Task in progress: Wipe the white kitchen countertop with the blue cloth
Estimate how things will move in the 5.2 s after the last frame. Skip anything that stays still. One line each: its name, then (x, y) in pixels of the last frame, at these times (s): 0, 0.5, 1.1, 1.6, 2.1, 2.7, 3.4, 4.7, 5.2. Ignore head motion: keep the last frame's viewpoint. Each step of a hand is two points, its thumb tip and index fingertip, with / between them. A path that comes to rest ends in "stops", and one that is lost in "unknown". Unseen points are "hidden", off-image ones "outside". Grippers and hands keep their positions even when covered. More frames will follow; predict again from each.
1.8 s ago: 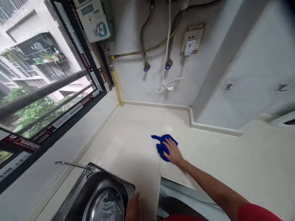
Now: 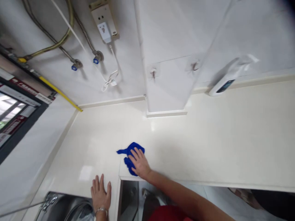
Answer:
blue cloth: (133, 157) (141, 160) (134, 163) (131, 170) (130, 156) (129, 169) (131, 148) (128, 126) (130, 145)
left hand: (107, 183)/(102, 176) (108, 185)/(103, 177) (109, 185)/(103, 177) (109, 185)/(104, 177) (110, 185)/(105, 177) (111, 185)/(105, 176) (110, 161)/(107, 154) (111, 141)/(106, 137) (110, 141)/(105, 137)
right hand: (130, 170)/(128, 157) (139, 166)/(136, 156) (129, 167)/(123, 163) (122, 174)/(122, 172) (122, 154)/(122, 153) (121, 173)/(121, 172) (123, 148)/(124, 146) (121, 125)/(123, 123) (121, 148)/(122, 145)

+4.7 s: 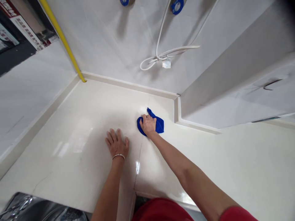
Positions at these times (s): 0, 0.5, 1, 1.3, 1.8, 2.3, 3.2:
blue cloth: (150, 124) (152, 151) (152, 137) (150, 118) (154, 101) (155, 110) (153, 110)
right hand: (141, 120)/(143, 118) (140, 152)/(140, 148) (143, 134)/(143, 130) (142, 115)/(143, 112) (148, 96)/(149, 95) (147, 108)/(148, 105) (145, 108)/(147, 104)

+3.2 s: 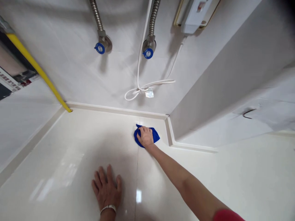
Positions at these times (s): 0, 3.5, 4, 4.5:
blue cloth: (146, 136) (215, 154) (201, 154) (186, 153)
right hand: (138, 134)/(139, 129) (223, 148)/(223, 147) (201, 146)/(200, 143) (182, 147)/(182, 140)

